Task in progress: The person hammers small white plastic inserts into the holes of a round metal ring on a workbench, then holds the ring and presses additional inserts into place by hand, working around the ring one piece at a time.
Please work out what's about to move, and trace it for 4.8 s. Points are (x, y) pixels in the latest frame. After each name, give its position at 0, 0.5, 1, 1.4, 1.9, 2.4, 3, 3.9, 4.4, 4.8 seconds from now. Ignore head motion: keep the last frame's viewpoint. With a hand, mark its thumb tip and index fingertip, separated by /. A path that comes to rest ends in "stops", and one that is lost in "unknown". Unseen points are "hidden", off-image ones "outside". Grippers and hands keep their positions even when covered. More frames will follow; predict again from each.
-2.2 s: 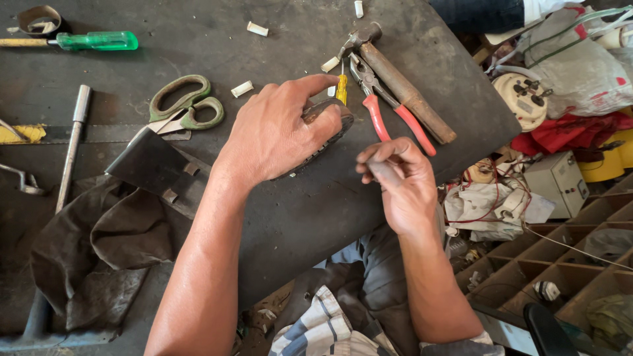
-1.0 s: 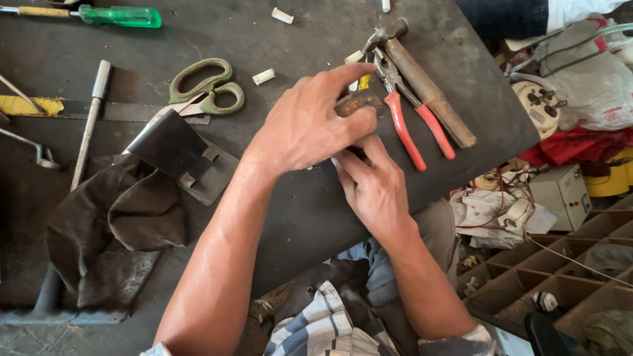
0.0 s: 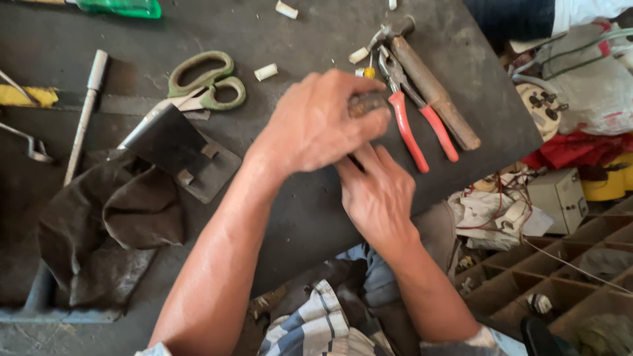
right hand: (346, 170)/(336, 156) (338, 165)/(332, 155) (352, 169)/(357, 155) (356, 170)/(369, 136) (349, 173)/(356, 150) (361, 170)/(370, 153) (343, 159)/(345, 147) (340, 165)/(343, 159) (344, 169)/(338, 161) (341, 168)/(338, 162)

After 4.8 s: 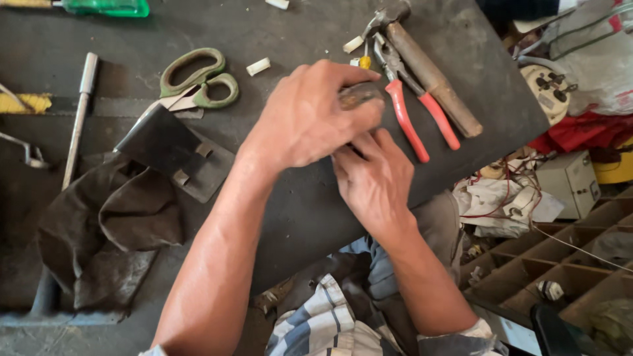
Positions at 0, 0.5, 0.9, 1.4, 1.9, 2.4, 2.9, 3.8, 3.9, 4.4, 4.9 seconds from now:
left hand: (374, 106)/(372, 79) (377, 112)/(377, 84) (375, 117)/(371, 92) (376, 111)/(373, 88) (379, 113)/(375, 84) (373, 113)/(372, 88) (372, 114)/(371, 87) (373, 110)/(371, 85) (376, 113)/(374, 88) (382, 110)/(375, 86) (383, 115)/(379, 94)
right hand: (341, 161)/(338, 155) (342, 166)/(335, 156) (342, 162)/(341, 156) (342, 166)/(335, 153) (341, 163)/(339, 157) (347, 154)/(349, 150) (339, 158)/(342, 151) (338, 161)/(336, 153) (340, 160)/(342, 159) (348, 163)/(342, 152) (350, 156)/(348, 151)

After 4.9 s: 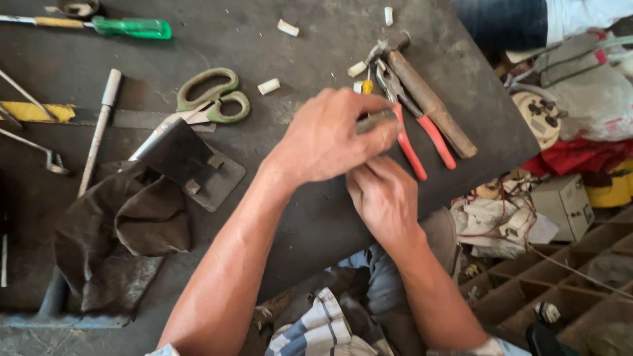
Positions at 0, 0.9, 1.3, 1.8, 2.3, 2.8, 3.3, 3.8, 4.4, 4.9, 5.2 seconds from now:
round slotted metal ring: (354, 139) (353, 136) (354, 137) (352, 134) (355, 135) (356, 137) (355, 135) (348, 132) (348, 132) (348, 133) (357, 122)
left hand: (384, 135)/(380, 114) (392, 119)/(384, 102) (385, 120)/(374, 108) (392, 115)/(381, 103) (389, 124)/(380, 107) (393, 127)/(383, 108) (388, 124)/(378, 111) (394, 112)/(377, 98) (394, 111)/(383, 97) (396, 111)/(382, 90) (390, 115)/(379, 82)
right hand: (352, 172)/(349, 167) (357, 182)/(347, 157) (357, 174)/(350, 164) (359, 181)/(348, 157) (358, 174)/(353, 166) (357, 179)/(348, 162) (355, 173)/(353, 167) (356, 177)/(345, 155) (352, 168)/(347, 159) (365, 172)/(352, 149) (363, 164)/(355, 150)

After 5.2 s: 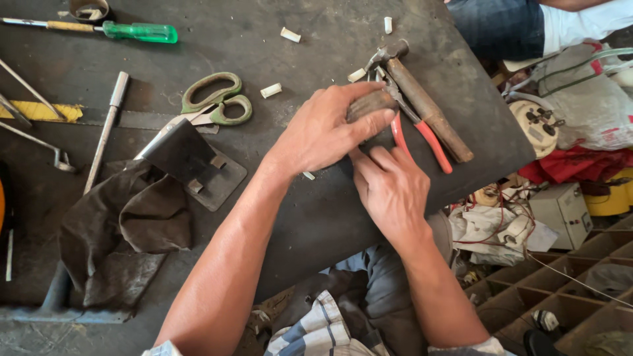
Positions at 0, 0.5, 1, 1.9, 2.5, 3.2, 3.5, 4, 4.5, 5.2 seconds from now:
left hand: (388, 120)/(379, 88) (396, 124)/(385, 97) (393, 123)/(386, 97) (397, 124)/(389, 95) (398, 126)/(390, 99) (385, 123)/(384, 100) (383, 127)/(382, 97) (374, 128)/(381, 100) (372, 129)/(379, 98) (364, 132)/(374, 102)
right hand: (362, 168)/(354, 153) (361, 170)/(357, 164) (357, 172)/(349, 154) (359, 171)/(353, 156) (362, 169)/(356, 158) (357, 172)/(347, 155) (357, 172)/(351, 160) (349, 176)/(341, 157) (346, 173)/(338, 156) (341, 170)/(336, 158)

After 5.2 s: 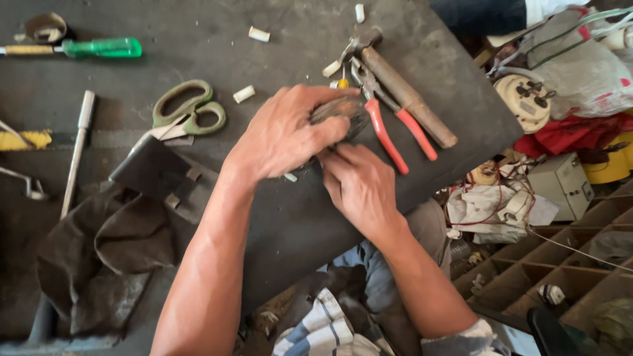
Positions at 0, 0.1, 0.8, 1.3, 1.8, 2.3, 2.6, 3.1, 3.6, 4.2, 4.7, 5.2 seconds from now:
round slotted metal ring: (325, 129) (322, 131) (310, 144) (302, 145) (298, 146) (296, 146) (293, 148) (290, 147) (292, 146) (293, 146) (298, 140) (302, 140)
small grey-brown piece of sandpaper: hidden hidden hidden hidden hidden (294, 169) (288, 172) (287, 168) (290, 170) (320, 167) (330, 162) (318, 163)
left hand: (342, 128)/(352, 94) (337, 132)/(348, 99) (339, 135)/(329, 107) (338, 131)/(333, 106) (323, 137)/(328, 111) (329, 138)/(328, 117) (320, 142)/(328, 117) (319, 140)/(329, 115) (320, 139)/(326, 116) (341, 144)/(331, 107) (329, 129)/(325, 106) (348, 128)/(325, 95)
right hand: (328, 167)/(321, 156) (327, 177)/(314, 155) (322, 189)/(307, 162) (314, 186)/(301, 161) (308, 185)/(296, 165) (306, 189)/(290, 164) (304, 191)/(287, 167) (302, 190)/(288, 168) (302, 189)/(290, 173) (335, 182)/(320, 162) (344, 180)/(329, 157) (338, 183)/(323, 162)

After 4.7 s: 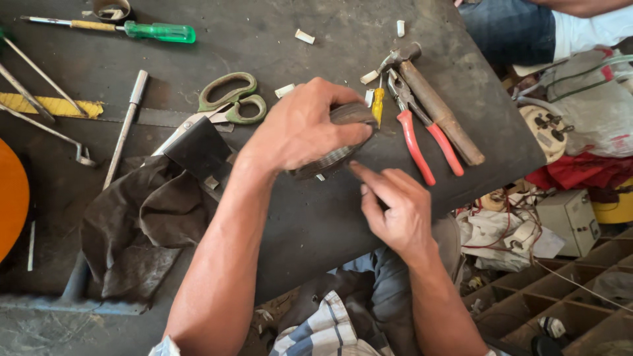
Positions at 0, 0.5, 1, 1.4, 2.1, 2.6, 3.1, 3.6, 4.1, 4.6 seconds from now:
small grey-brown piece of sandpaper: (355, 166) (343, 166) (331, 176) (330, 175) (322, 174) (316, 173) (314, 170) (318, 175) (314, 174) (319, 173)
left hand: (362, 133)/(358, 111) (381, 135)/(360, 101) (380, 142)/(361, 119) (375, 143)/(362, 127) (381, 135)/(362, 112) (353, 140)/(353, 123) (367, 141)/(352, 126) (371, 143)/(356, 121) (366, 143)/(353, 122) (369, 144)/(358, 120)
right hand: (366, 185)/(355, 161) (359, 188)/(348, 166) (338, 192)/(329, 173) (337, 190)/(328, 173) (331, 185)/(326, 174) (324, 188)/(313, 170) (321, 187)/(316, 175) (324, 190)/(315, 176) (322, 187)/(314, 171) (325, 189)/(318, 175)

